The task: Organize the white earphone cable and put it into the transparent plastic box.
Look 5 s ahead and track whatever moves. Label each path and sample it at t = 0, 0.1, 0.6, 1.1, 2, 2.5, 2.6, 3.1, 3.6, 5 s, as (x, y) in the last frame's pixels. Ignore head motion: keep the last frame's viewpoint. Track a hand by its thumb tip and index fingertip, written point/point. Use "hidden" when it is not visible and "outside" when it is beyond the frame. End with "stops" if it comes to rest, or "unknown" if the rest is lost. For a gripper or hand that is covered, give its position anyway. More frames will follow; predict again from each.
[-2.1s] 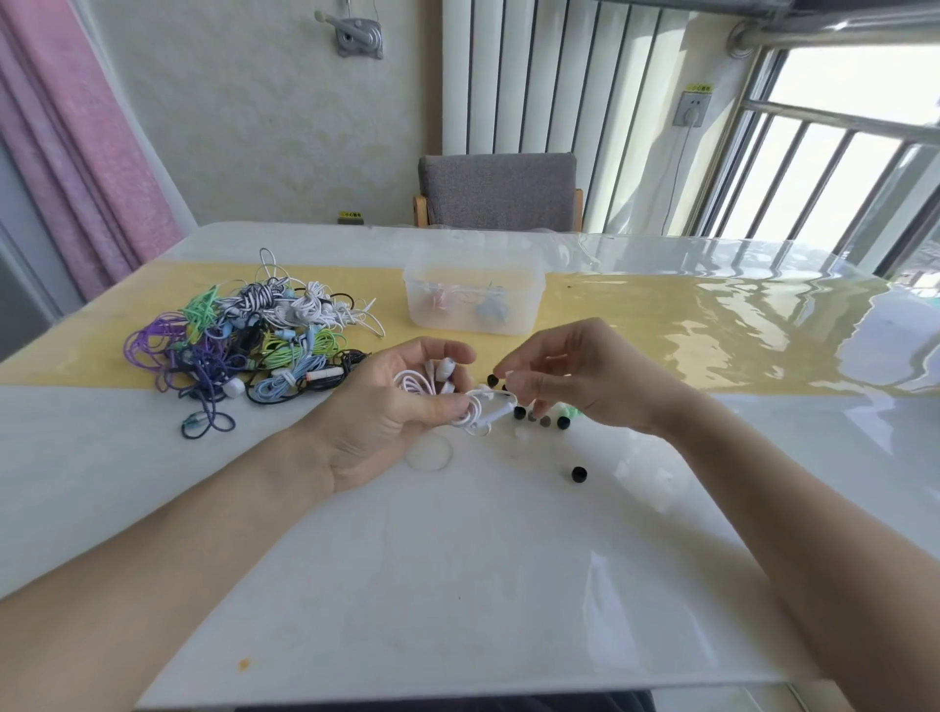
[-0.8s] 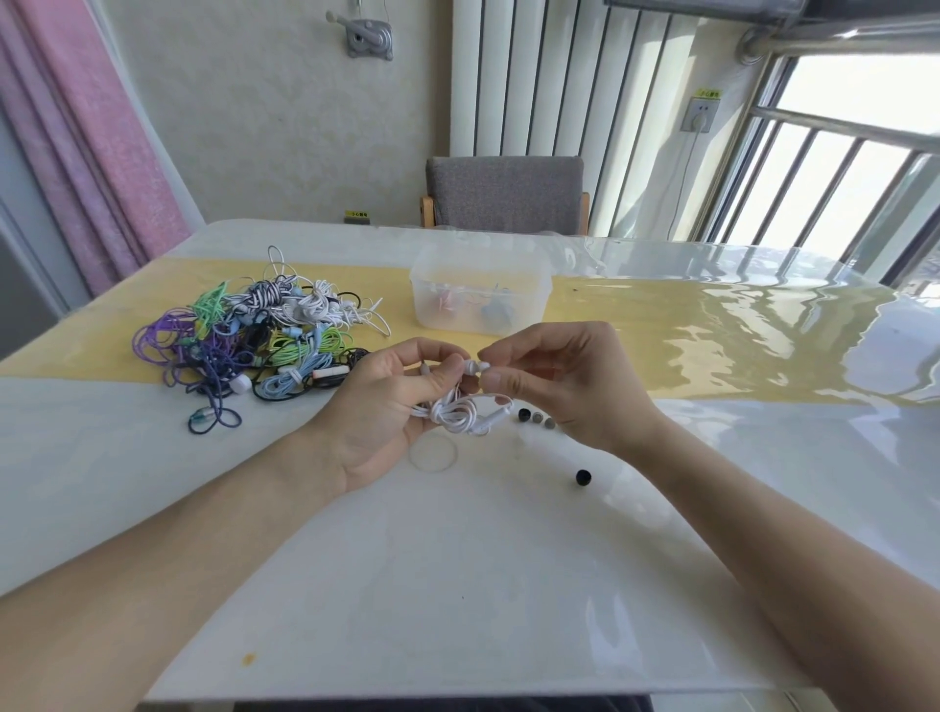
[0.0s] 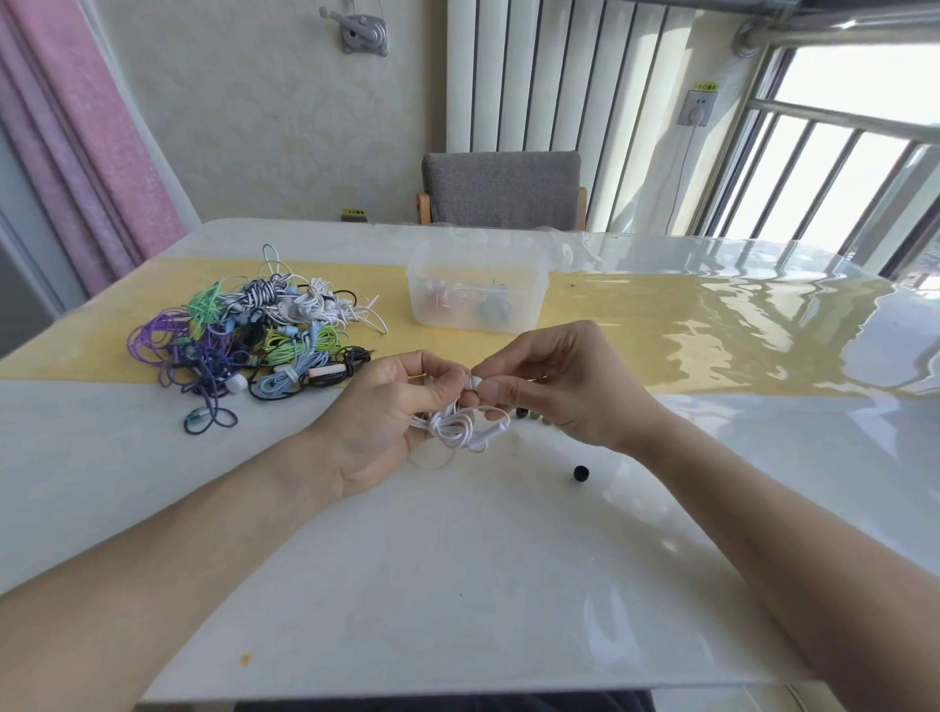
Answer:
white coiled earphones with inline remote: (457, 424) (455, 428) (443, 433) (451, 440) (446, 428) (450, 449) (449, 451) (449, 405) (451, 383) hidden
white silicone ear tip: (476, 382) (475, 383) (476, 390) (476, 389) (473, 382) (473, 399) (472, 400) (468, 350) (463, 346) hidden
left hand: (467, 381)/(465, 381) (468, 383)/(465, 382) (459, 382)/(459, 383) (482, 400)/(460, 397) (465, 382)/(462, 389) (473, 404)/(459, 405) (469, 399)/(457, 401) (455, 349)/(456, 339) (415, 313)/(463, 336) (319, 296)/(305, 288)
right hand: (483, 384)/(476, 378) (485, 385)/(477, 380) (490, 403)/(472, 395) (483, 387)/(488, 378) (492, 378)/(484, 366) (482, 401)/(483, 397) (481, 404)/(483, 398) (483, 353)/(476, 338) (450, 419)/(460, 329) (479, 252)/(478, 263)

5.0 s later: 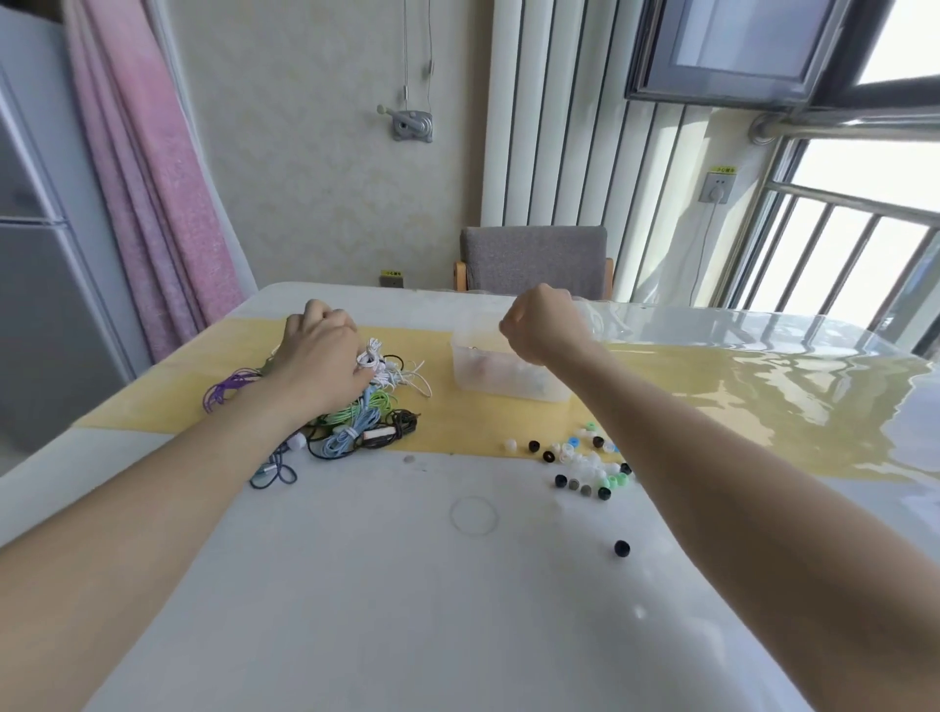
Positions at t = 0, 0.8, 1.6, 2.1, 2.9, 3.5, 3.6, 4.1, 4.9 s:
white earphones with tan band: hidden (484, 354) (472, 485) (458, 497) (462, 509) (503, 513) (504, 515) (508, 527) (508, 530)
left hand: (374, 362)/(361, 355) (446, 354)/(466, 341) (506, 415)/(528, 441) (519, 437)/(519, 445) (527, 452)/(523, 425) (515, 437)/(515, 438) (519, 441)/(521, 443) (525, 459)/(526, 462) (525, 456)/(523, 457)
right hand: (519, 327)/(518, 336) (510, 381)/(503, 388) (524, 461)/(532, 451) (526, 460)/(522, 451) (538, 435)/(524, 437) (560, 486)/(553, 478) (563, 503)/(555, 495) (556, 492)/(550, 491) (531, 477)/(548, 470)

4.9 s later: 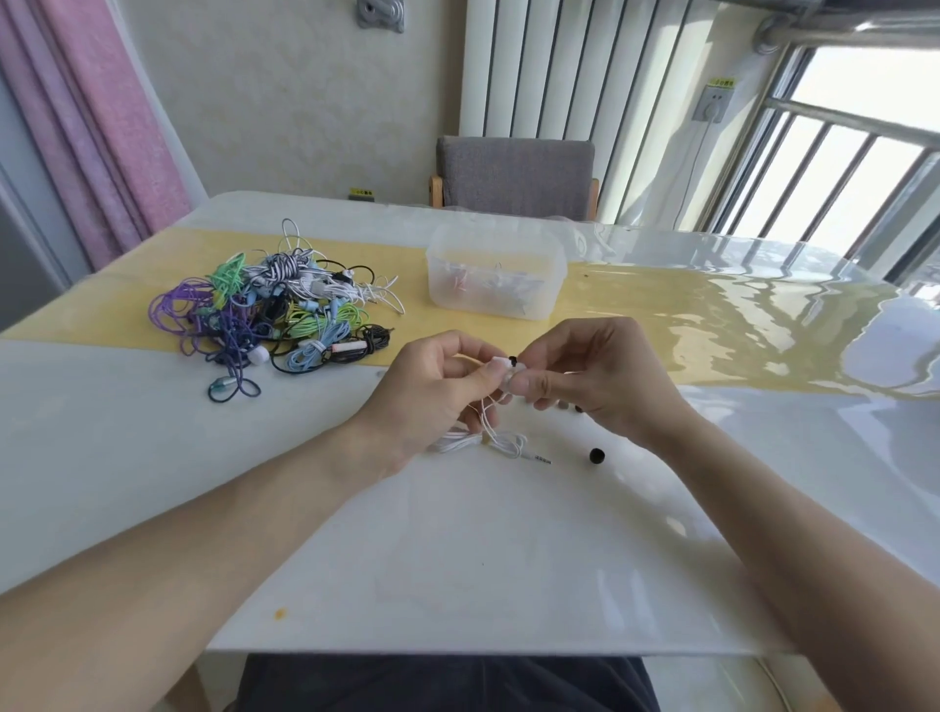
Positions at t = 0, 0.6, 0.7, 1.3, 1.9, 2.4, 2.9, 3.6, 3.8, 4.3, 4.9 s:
white earphones with tan band: (485, 439) (484, 433) (483, 433) (481, 440) (459, 457) (466, 437) (470, 435) (449, 424) stops
white silicone ear tip: (515, 370) (504, 361) (506, 353) (500, 374) (495, 374) (498, 347) (500, 351) (460, 341) (471, 341) (462, 327) (424, 345)
left hand: (504, 365)/(501, 368) (493, 359)/(493, 358) (493, 356)/(494, 354) (494, 375)/(487, 374) (491, 392)/(484, 385) (491, 351)/(486, 347) (488, 345)/(493, 356) (456, 330)/(469, 329) (473, 338)/(478, 325) (487, 358)/(475, 313) (500, 369)/(493, 340)
right hand: (510, 385)/(528, 378) (517, 366)/(505, 371) (518, 359)/(508, 368) (511, 377)/(504, 383) (508, 369)/(497, 364) (512, 356)/(501, 357) (513, 357)/(503, 346) (493, 358)/(487, 355) (491, 358)/(488, 354) (508, 329)/(508, 327) (513, 350)/(497, 350)

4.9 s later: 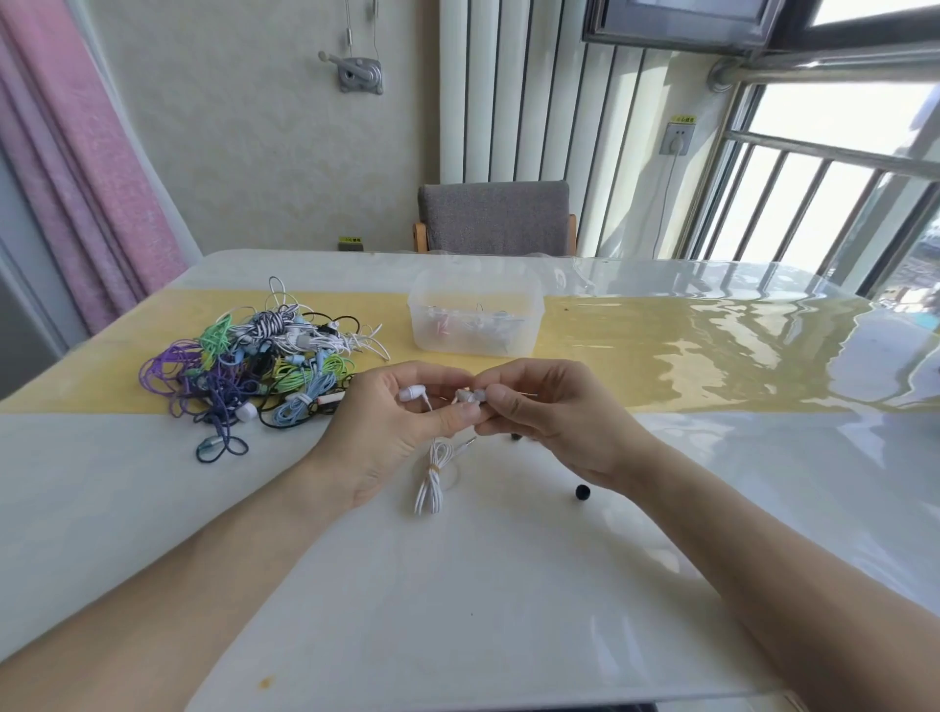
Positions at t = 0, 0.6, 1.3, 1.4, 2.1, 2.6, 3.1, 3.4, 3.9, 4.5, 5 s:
white earphones with tan band: (435, 467) (434, 468) (433, 471) (433, 472) (429, 485) (432, 478) (431, 478) (430, 486) (413, 393) (429, 413) (436, 342)
translucent white silicone ear tip: (479, 395) (482, 392) (474, 401) (474, 402) (481, 418) (477, 391) (473, 391) (470, 390) (467, 386) (415, 371) hidden
left hand: (480, 414)/(473, 385) (480, 405)/(473, 381) (468, 402)/(469, 393) (466, 404)/(470, 397) (473, 415)/(478, 409) (471, 388)/(469, 381) (467, 391)/(471, 385) (460, 391)/(465, 384) (460, 383)/(460, 382) (393, 329)/(441, 354) (369, 310)/(397, 314)
right hand: (493, 393)/(477, 394) (496, 389)/(476, 387) (488, 399)/(478, 402) (486, 399)/(477, 402) (493, 423)/(490, 405) (493, 392)/(488, 380) (482, 397)/(477, 392) (475, 397)/(471, 408) (475, 399)/(458, 396) (424, 448)/(441, 371) (462, 330)/(458, 324)

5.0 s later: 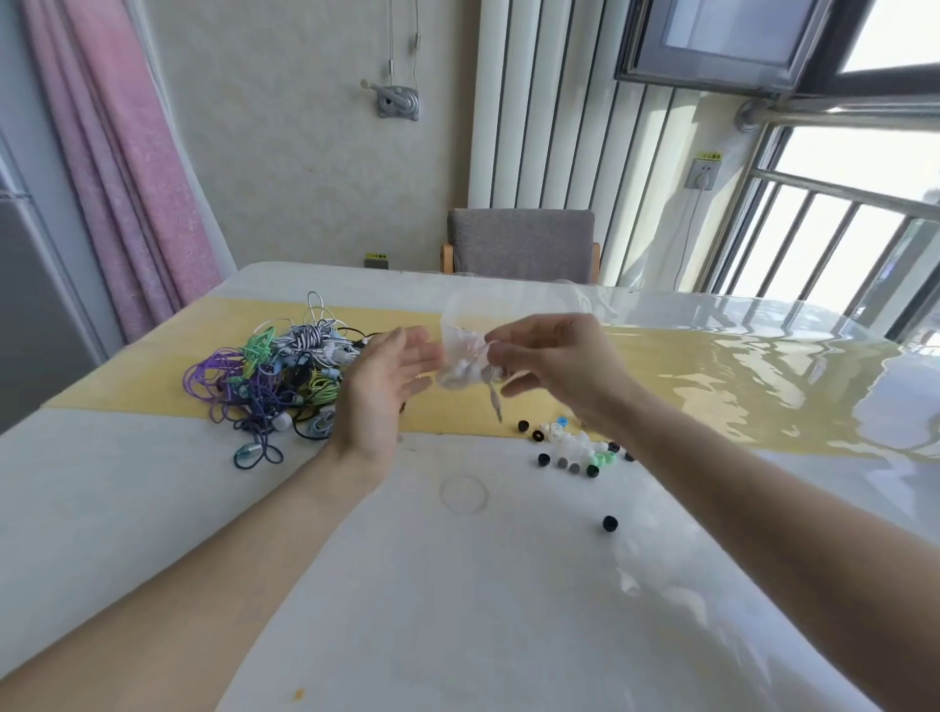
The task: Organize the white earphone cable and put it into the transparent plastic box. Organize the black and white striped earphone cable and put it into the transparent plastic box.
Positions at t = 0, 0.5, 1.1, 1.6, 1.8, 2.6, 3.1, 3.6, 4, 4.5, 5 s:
white earphones with tan band: (470, 364) (489, 321) hidden hidden hidden hidden hidden hidden hidden hidden hidden
white earphones with yellow tie: hidden hidden (379, 359) (404, 316) (415, 314) (508, 398) (487, 461) (472, 482) (482, 480) (490, 488) (492, 491)
clear silicone ear tip: hidden hidden hidden hidden hidden hidden hidden hidden hidden (540, 406) (544, 440)
left hand: (410, 330)/(435, 334) (369, 376)/(368, 327) (359, 368)/(352, 355) (381, 350)/(351, 308) (388, 348)/(384, 332) (465, 400)/(477, 383) (469, 400)/(473, 396) (480, 389)/(469, 416) (478, 399)/(500, 421) (490, 411)/(507, 424) (492, 432)/(505, 433)
right hand: (496, 354)/(492, 347) (495, 306)/(496, 310) (391, 356)/(400, 353) (430, 311)/(436, 313) (452, 310)/(458, 315) (535, 404)/(544, 413) (530, 420)/(538, 441) (589, 435)/(583, 436) (585, 434)/(589, 441) (550, 409)/(551, 416) (544, 467)/(540, 454)

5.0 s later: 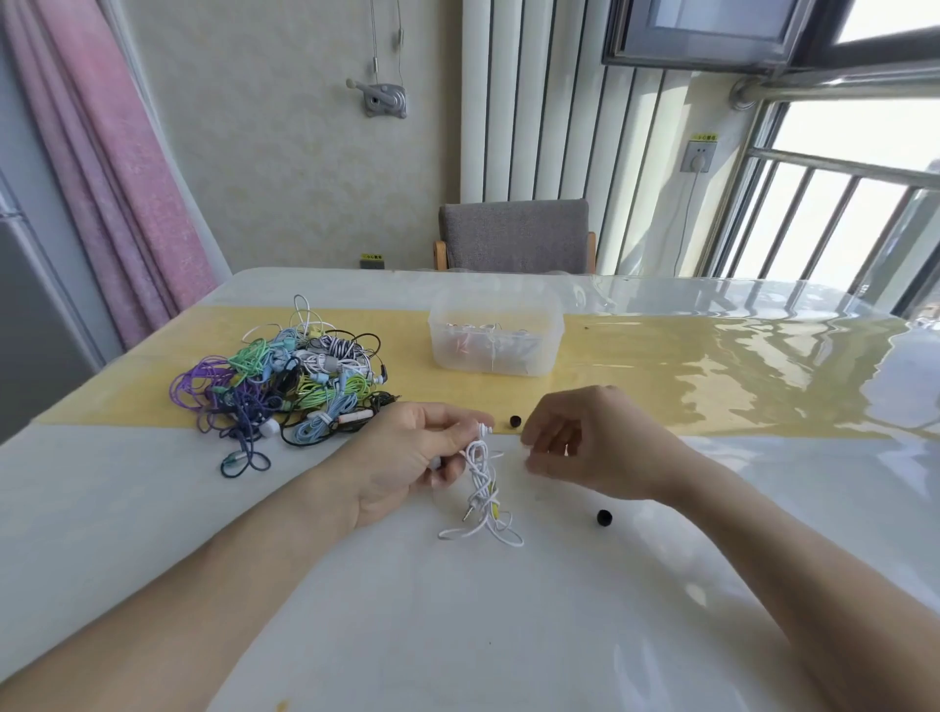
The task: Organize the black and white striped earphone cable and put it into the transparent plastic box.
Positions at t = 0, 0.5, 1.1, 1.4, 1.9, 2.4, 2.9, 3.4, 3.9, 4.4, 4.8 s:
clear silicone ear tip: (534, 435) (540, 467) stops
left hand: (481, 430)/(494, 431) (485, 440)/(496, 443) (494, 440)/(505, 439) (498, 442)/(509, 434) (493, 433)/(507, 424) (486, 427)/(500, 418) (488, 428)/(499, 421) (489, 426)/(494, 420) (488, 421)/(492, 413) (488, 425)/(493, 417) (484, 428)/(492, 421)
right hand: (536, 463)/(531, 451) (566, 447)/(549, 455) (558, 443)/(551, 442) (563, 458)/(545, 446) (519, 430)/(521, 416) (506, 431)/(510, 419) (514, 421)/(503, 424) (515, 420)/(502, 426) (514, 422)/(504, 426) (516, 426)/(506, 430) (508, 432)/(501, 435)

